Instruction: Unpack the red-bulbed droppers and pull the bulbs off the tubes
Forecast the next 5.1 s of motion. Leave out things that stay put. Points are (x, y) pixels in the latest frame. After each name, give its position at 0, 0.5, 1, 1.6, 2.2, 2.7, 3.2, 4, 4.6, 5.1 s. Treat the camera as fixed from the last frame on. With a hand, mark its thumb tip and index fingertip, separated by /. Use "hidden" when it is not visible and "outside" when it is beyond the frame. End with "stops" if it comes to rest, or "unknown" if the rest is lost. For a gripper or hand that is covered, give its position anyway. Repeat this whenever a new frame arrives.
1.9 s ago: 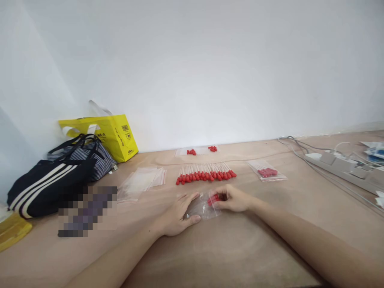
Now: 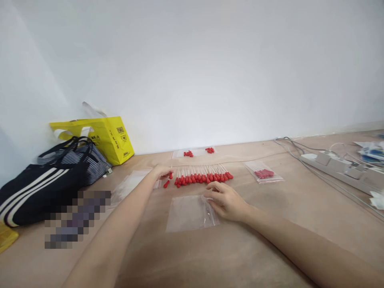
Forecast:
clear zip bag: (191, 213) (191, 213) (191, 213) (191, 213) (188, 229) (146, 190) (145, 190) (137, 191) stops
clear zip bag: (262, 171) (262, 171) (262, 171) (262, 171) (262, 171) (262, 171) (258, 168) (209, 213) (202, 217) (195, 216)
right hand: (212, 201)/(204, 199) (211, 202)/(204, 200) (211, 194)/(211, 197) (210, 193)/(212, 189) (209, 201)/(206, 189) (235, 172)/(234, 169) (252, 171)/(268, 169) (211, 205)/(214, 197) (215, 192)/(222, 199) (210, 206)/(215, 214)

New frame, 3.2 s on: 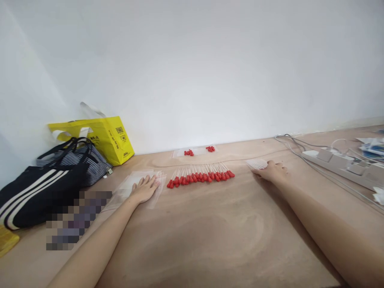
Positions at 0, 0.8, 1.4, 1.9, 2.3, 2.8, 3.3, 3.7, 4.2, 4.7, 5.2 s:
clear zip bag: (146, 190) (138, 192) (138, 192) (138, 192) hidden hidden hidden hidden hidden hidden hidden
clear zip bag: (259, 166) (211, 213) (204, 216) (198, 216) (201, 210) (198, 216) stops
left hand: (157, 182)/(155, 176) (178, 180)/(178, 174) (199, 219)/(200, 200) (202, 214)/(204, 196) (206, 216)/(206, 193) (213, 205)/(207, 186) (209, 197)/(212, 187) (209, 199)/(214, 199) (208, 199)/(211, 200) stops
right hand: (253, 169)/(269, 167) (213, 204)/(216, 196) (216, 191)/(224, 198) (212, 205)/(217, 212) (216, 199)/(213, 197) (215, 197)/(212, 195) (213, 200)/(217, 207) (214, 200)/(216, 207) (212, 201)/(216, 208) (218, 200)/(217, 204) (214, 199)/(215, 204)

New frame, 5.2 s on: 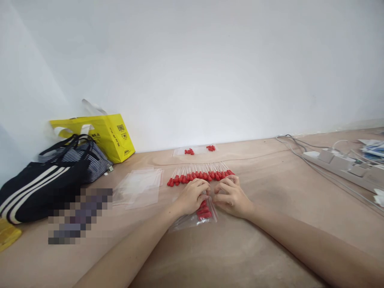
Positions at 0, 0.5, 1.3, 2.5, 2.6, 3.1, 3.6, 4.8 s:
clear zip bag: (197, 214) (197, 214) (198, 213) (201, 203) stops
red-bulbed dropper: hidden hidden hidden hidden hidden (212, 200) (227, 194) (237, 169)
left hand: (207, 197)/(208, 197) (208, 197)/(211, 199) (207, 195)/(209, 203) (197, 214)/(199, 192) (198, 213)/(199, 192) (198, 215)/(201, 195) (195, 227)/(198, 193) (196, 226)/(198, 195)
right hand: (214, 198)/(214, 202) (214, 197)/(217, 202) (214, 198)/(214, 204) (213, 213)/(208, 197) (211, 214)/(210, 200) (214, 210)/(215, 203) (225, 202)/(226, 201) (236, 167)/(235, 171)

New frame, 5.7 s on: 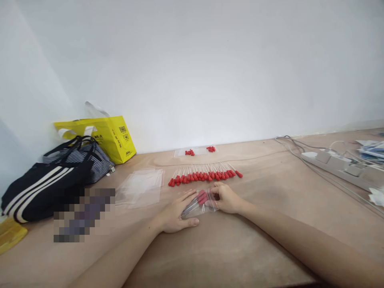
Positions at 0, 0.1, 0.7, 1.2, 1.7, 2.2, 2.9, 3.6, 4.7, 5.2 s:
clear zip bag: (200, 205) (200, 206) (200, 206) (201, 206) hidden hidden (200, 205) (201, 207) (191, 199) (145, 182)
bunch of red-bulbed droppers: (199, 202) (200, 203) (210, 202) (244, 163) (231, 170) (238, 170) (239, 174) (239, 174) hidden hidden
red-bulbed dropper: hidden hidden (199, 197) (199, 197) (199, 197) (199, 197) (199, 197) (202, 204) (238, 171) (238, 172)
right hand: (206, 206)/(212, 203) (205, 209)/(213, 204) (211, 207)/(211, 204) (241, 165)/(240, 165) (230, 173)/(227, 170) (233, 172)/(229, 169) (207, 200)/(205, 195) (205, 208)/(203, 201) (231, 170)/(232, 170) (224, 181)/(221, 181)

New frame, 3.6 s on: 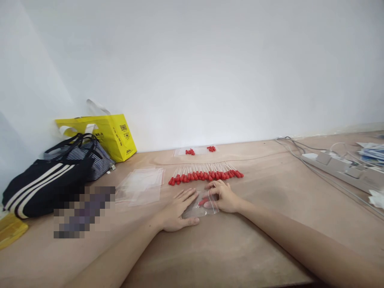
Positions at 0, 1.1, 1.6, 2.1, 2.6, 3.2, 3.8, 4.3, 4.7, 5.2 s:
clear zip bag: (201, 206) (191, 198) (145, 180) (145, 182) (144, 181) hidden hidden hidden hidden hidden
red-bulbed dropper: (202, 202) (238, 171) (238, 172) (239, 173) (239, 173) (239, 173) (239, 173) (239, 173) hidden hidden
clear dropper tube: hidden hidden hidden hidden hidden hidden hidden hidden (201, 174) (204, 184)
right hand: (205, 207)/(204, 200) (232, 170)/(233, 170) (224, 180)/(221, 181) (215, 206)/(210, 196) (214, 204)/(207, 188) (211, 188)/(205, 177) (214, 195)/(206, 191) (213, 194)/(205, 191) (214, 184)/(211, 176) (203, 187)/(200, 185)

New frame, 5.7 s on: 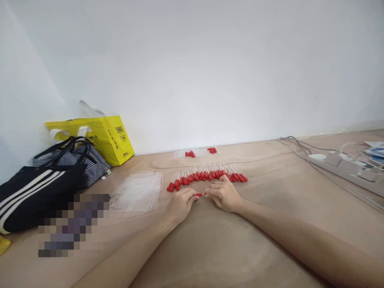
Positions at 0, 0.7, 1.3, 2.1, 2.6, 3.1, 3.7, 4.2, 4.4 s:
red dropper bulb: (198, 194) (197, 196) (180, 193) (182, 193) (182, 193) hidden hidden hidden hidden
clear dropper tube: (206, 194) (206, 196) (210, 183) (212, 187) stops
red dropper bulb: hidden hidden (166, 186) (166, 184) (167, 180) (202, 195) (203, 199) (197, 198) (190, 196)
clear dropper tube: hidden hidden (173, 176) (172, 176) (177, 170) (211, 195) (210, 199) (209, 197) (209, 188)
left hand: (198, 196)/(199, 200) (196, 196)/(199, 200) (180, 195)/(182, 190) (166, 185)/(162, 187) (167, 183)/(166, 185) (199, 198)/(201, 198) (201, 200)/(204, 202) (194, 198)/(199, 200) (187, 197)/(191, 194)
right hand: (207, 194)/(206, 196) (207, 196)/(207, 198) (218, 189)/(209, 186) (211, 192)/(208, 188) (222, 190)/(217, 187) (212, 195)/(207, 192) (211, 198)/(208, 200) (215, 196)/(212, 198) (219, 192)/(211, 189)

